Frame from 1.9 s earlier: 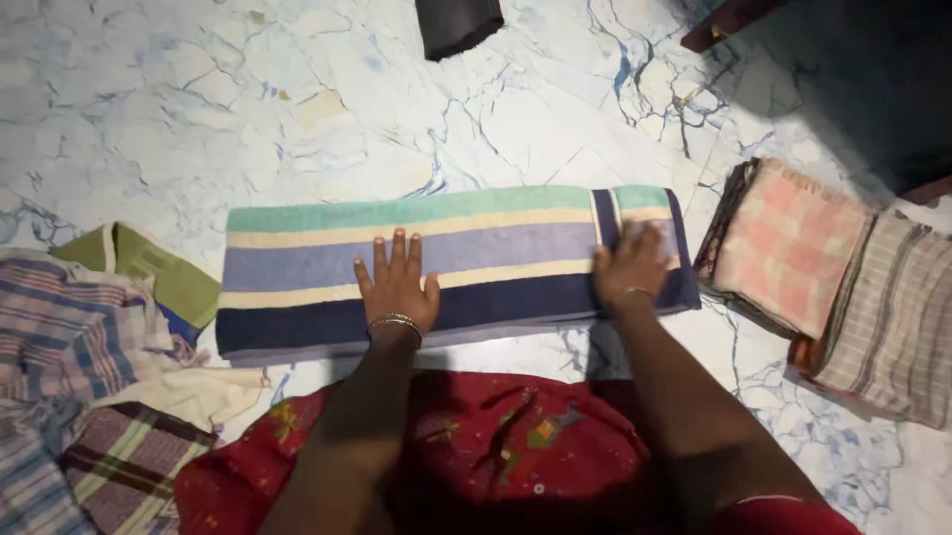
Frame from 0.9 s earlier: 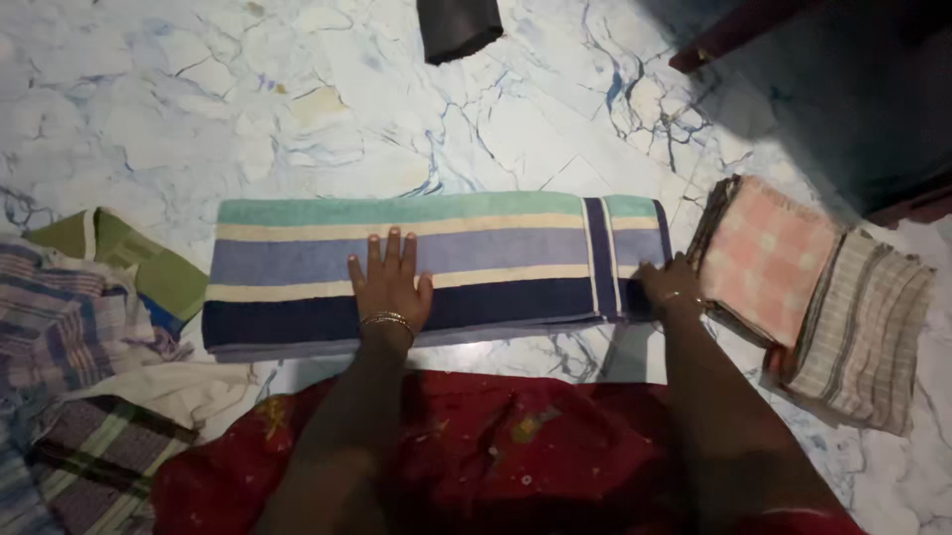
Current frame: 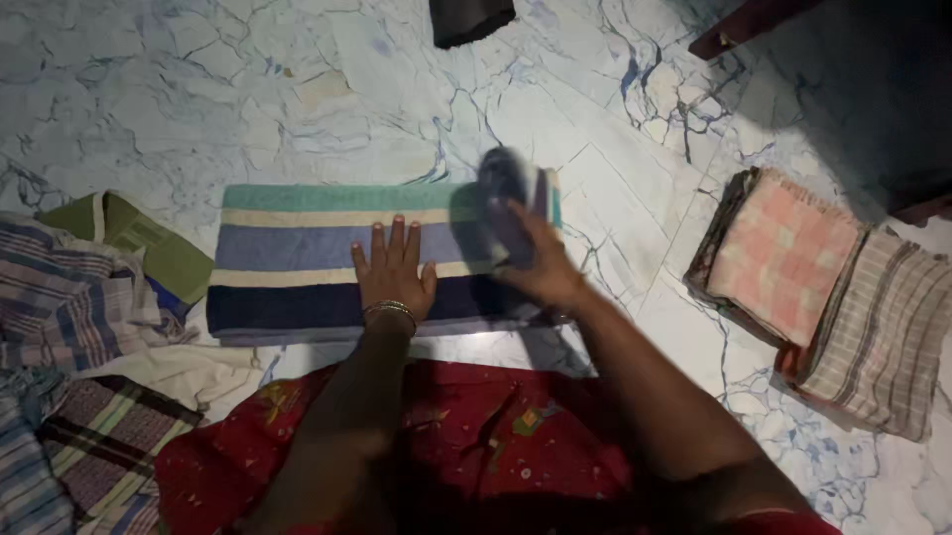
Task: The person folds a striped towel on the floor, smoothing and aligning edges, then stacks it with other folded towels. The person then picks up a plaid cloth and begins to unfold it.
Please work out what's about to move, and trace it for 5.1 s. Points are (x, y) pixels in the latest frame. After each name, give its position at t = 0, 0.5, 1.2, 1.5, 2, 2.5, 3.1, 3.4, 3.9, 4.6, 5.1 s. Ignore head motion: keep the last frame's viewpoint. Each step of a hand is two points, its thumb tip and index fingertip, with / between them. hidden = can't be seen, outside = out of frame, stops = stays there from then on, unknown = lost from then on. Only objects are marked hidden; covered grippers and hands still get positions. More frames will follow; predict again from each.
teal, navy and cream striped towel: (431, 256) (402, 248) (422, 254) (491, 269) (516, 270) (520, 271) (476, 289) (478, 283) stops
left hand: (430, 265)/(413, 222) (418, 273)/(407, 228) (437, 278)/(425, 226) (517, 293)/(509, 257) (566, 269)/(531, 233) (482, 287)/(465, 207) (403, 302)/(386, 253) (458, 312)/(444, 267) (428, 297)/(397, 251) (429, 301)/(412, 258) (424, 299)/(408, 257)
right hand: (500, 275)/(516, 199) (419, 276)/(429, 213) (531, 248)/(563, 219) (614, 259)/(651, 227) (566, 292)/(564, 262) (610, 249)/(610, 219) (545, 272)/(547, 244) (482, 315)/(482, 270) (544, 267)/(561, 229) (537, 272)/(551, 234) (569, 296)/(564, 269)

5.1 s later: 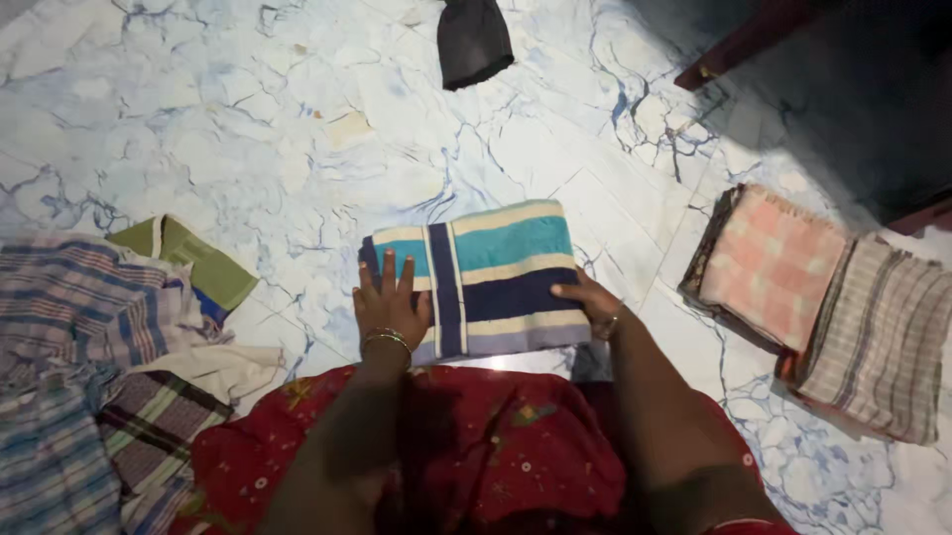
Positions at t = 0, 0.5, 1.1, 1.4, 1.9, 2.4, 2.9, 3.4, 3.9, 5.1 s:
teal, navy and cream striped towel: (476, 281) (625, 208) (492, 259) (493, 259) (490, 263) (489, 264) (488, 266) (487, 262) (489, 262) (489, 250)
left hand: (425, 297)/(408, 260) (424, 308)/(395, 277) (424, 312)/(375, 266) (433, 311)/(375, 262) (434, 312)/(381, 264) (434, 311)/(380, 265) (436, 313)/(382, 269) (434, 309)/(377, 263) (434, 309)/(376, 262) (487, 272)/(467, 228)
right hand: (558, 289)/(555, 267) (678, 230)/(670, 185) (425, 324)/(419, 282) (475, 288)/(481, 249) (520, 270)/(532, 234) (517, 271)/(528, 234) (515, 270)/(526, 234) (516, 270)/(528, 233) (500, 291)/(501, 253) (501, 298)/(498, 257)

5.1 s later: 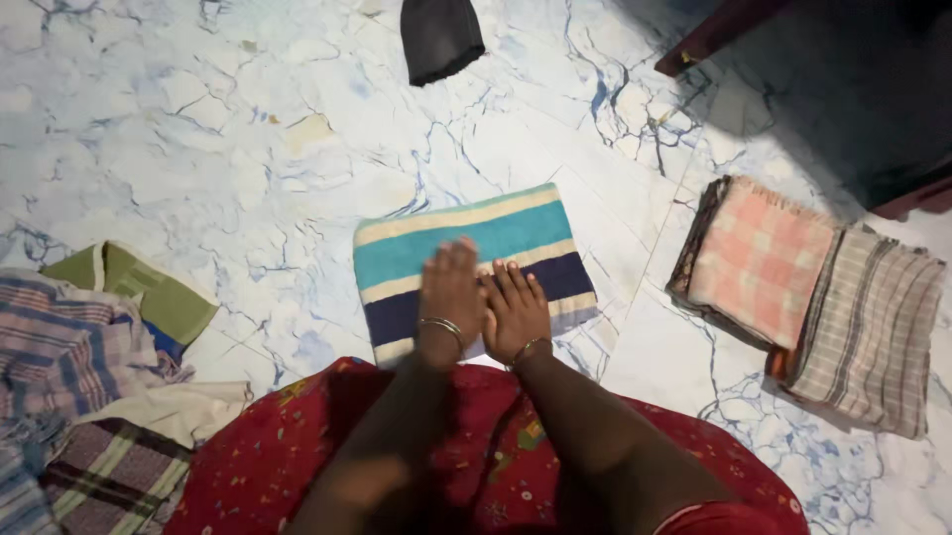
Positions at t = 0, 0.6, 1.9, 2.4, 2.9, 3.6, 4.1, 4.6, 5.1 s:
teal, navy and cream striped towel: (476, 265) (475, 269) (471, 279) (474, 287) (472, 282) (556, 268) (497, 279) (491, 282) (497, 274)
left hand: (474, 287)/(452, 241) (440, 285)/(414, 242) (434, 298)/(405, 258) (422, 331)/(361, 301) (424, 326)/(361, 296) (405, 308)/(355, 296) (417, 313)/(358, 294) (416, 318)/(375, 292) (417, 310)/(360, 288)
right hand: (489, 315)/(486, 272) (453, 302)/(458, 265) (570, 275)/(592, 265) (569, 290)/(586, 281) (558, 270)/(541, 276) (469, 305)/(486, 228) (535, 266)/(556, 235) (523, 278)/(531, 239) (473, 337)/(455, 291)

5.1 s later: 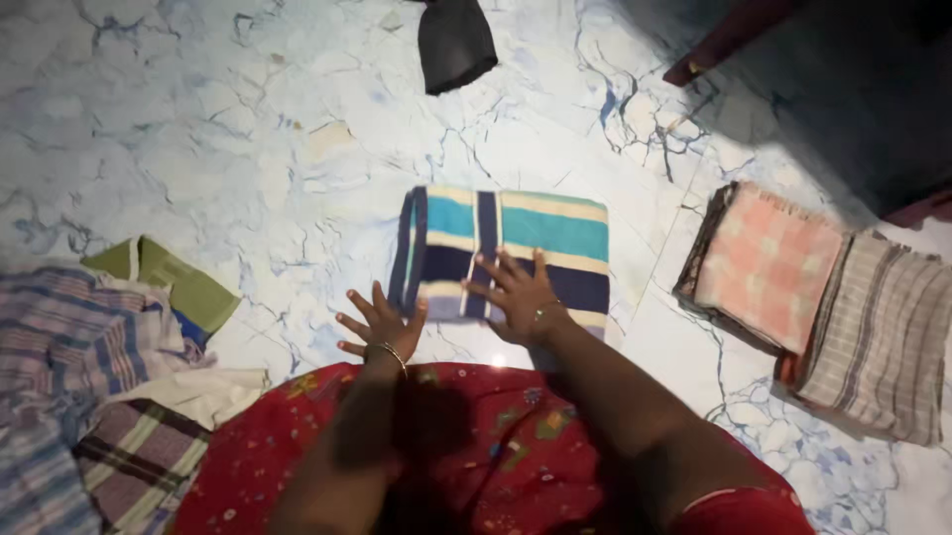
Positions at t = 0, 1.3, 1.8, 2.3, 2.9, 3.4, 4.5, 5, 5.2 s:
teal, navy and cream striped towel: (506, 259) (584, 199) (678, 233) stops
stack of folded grey checked and orange towels: (873, 334) (873, 334) (873, 334) (868, 321) outside (762, 132) (562, 206) (565, 195) (567, 195)
left hand: (429, 301)/(374, 281) (445, 330)/(374, 277) (438, 323)/(371, 269) (506, 307)/(466, 264) (530, 341)/(494, 275) (534, 346)/(501, 283) (537, 353)/(497, 294) stops
right hand: (483, 325)/(465, 281) (506, 255)/(500, 226) (858, 370)/(892, 385) (845, 363)/(813, 347) outside (773, 192)/(736, 160) (575, 193)/(609, 171) (602, 163)/(635, 134) (601, 171)/(636, 134)

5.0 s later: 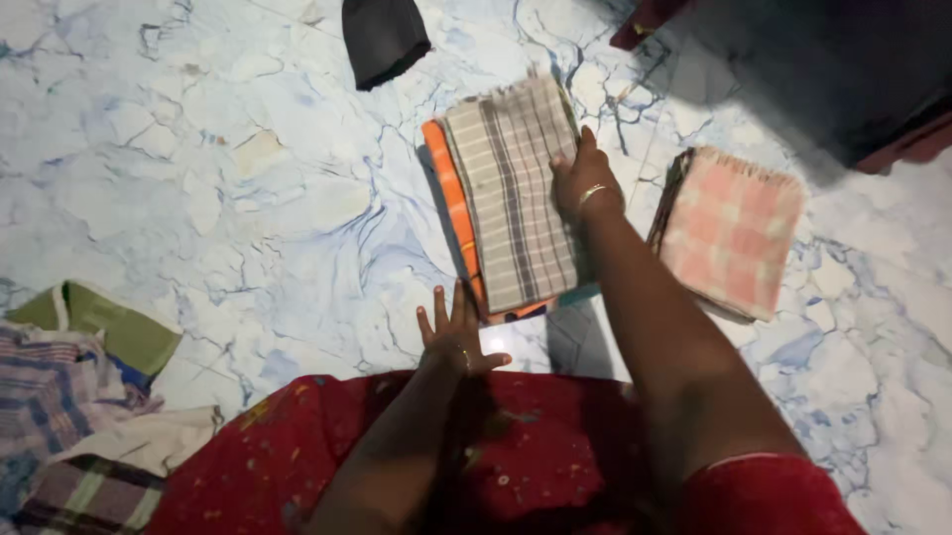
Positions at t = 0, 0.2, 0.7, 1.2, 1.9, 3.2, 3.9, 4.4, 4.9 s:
teal, navy and cream striped towel: (574, 294) (574, 294) (572, 303) (608, 304) (727, 351) (749, 339) stops
stack of folded grey checked and orange towels: (509, 201) (512, 200) (518, 202) (569, 199) (747, 245) (756, 265) stops
folded pink checked towel stack: (729, 232) (729, 232) (729, 232) (729, 232) (879, 292) hidden hidden (944, 353) (944, 353)
blue and white plaid cloth: (22, 528) (22, 528) (22, 528) (22, 528) (22, 528) (22, 528) (26, 477) (23, 342) (451, 277)
left hand: (509, 366)/(469, 296) (508, 366)/(467, 298) (508, 364)/(468, 301) (505, 361)/(476, 286) (507, 360)/(477, 285) (304, 340)/(280, 315) outside (139, 264)/(125, 224) (444, 298)/(412, 253)
right hand: (552, 159)/(584, 125) (554, 167)/(587, 124) (552, 211)/(580, 180) (609, 209)/(647, 193) (769, 265)/(779, 263) (513, 331)/(519, 253) (443, 291)/(441, 263) (493, 298)/(482, 262) (612, 230)/(554, 231)

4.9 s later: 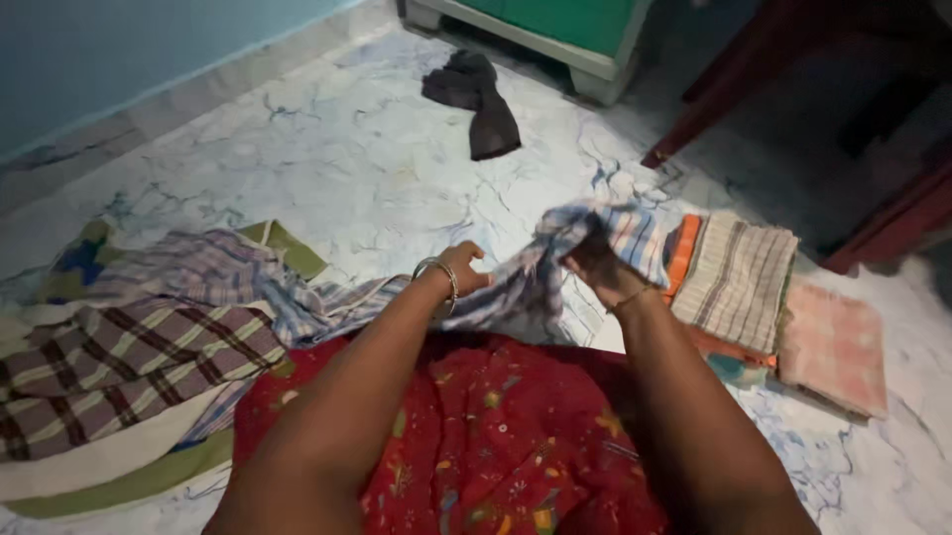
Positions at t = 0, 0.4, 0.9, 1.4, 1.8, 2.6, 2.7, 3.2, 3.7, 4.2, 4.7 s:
blue and white plaid cloth: (498, 290) (517, 250) (445, 308) (463, 297) (473, 303) (468, 298) (467, 297) (466, 305) (466, 302) (468, 302) (477, 296)
left hand: (494, 279)/(479, 251) (476, 257)/(486, 257) (462, 281)/(481, 289) (475, 321)/(465, 328) (457, 355)/(444, 360) (495, 322)/(495, 333) (499, 320)/(499, 331) (508, 322)/(506, 334) (508, 328)/(503, 338) (494, 368)/(481, 377) (499, 292)/(505, 299)
right hand: (598, 208)/(568, 211) (613, 208)/(589, 208) (507, 294)/(498, 304) (559, 259)/(555, 242) (571, 265)/(576, 253) (563, 265)/(565, 251) (567, 261)/(562, 256) (563, 272)/(564, 260) (566, 273)/(569, 263) (564, 271)/(567, 258) (550, 267)/(529, 241)

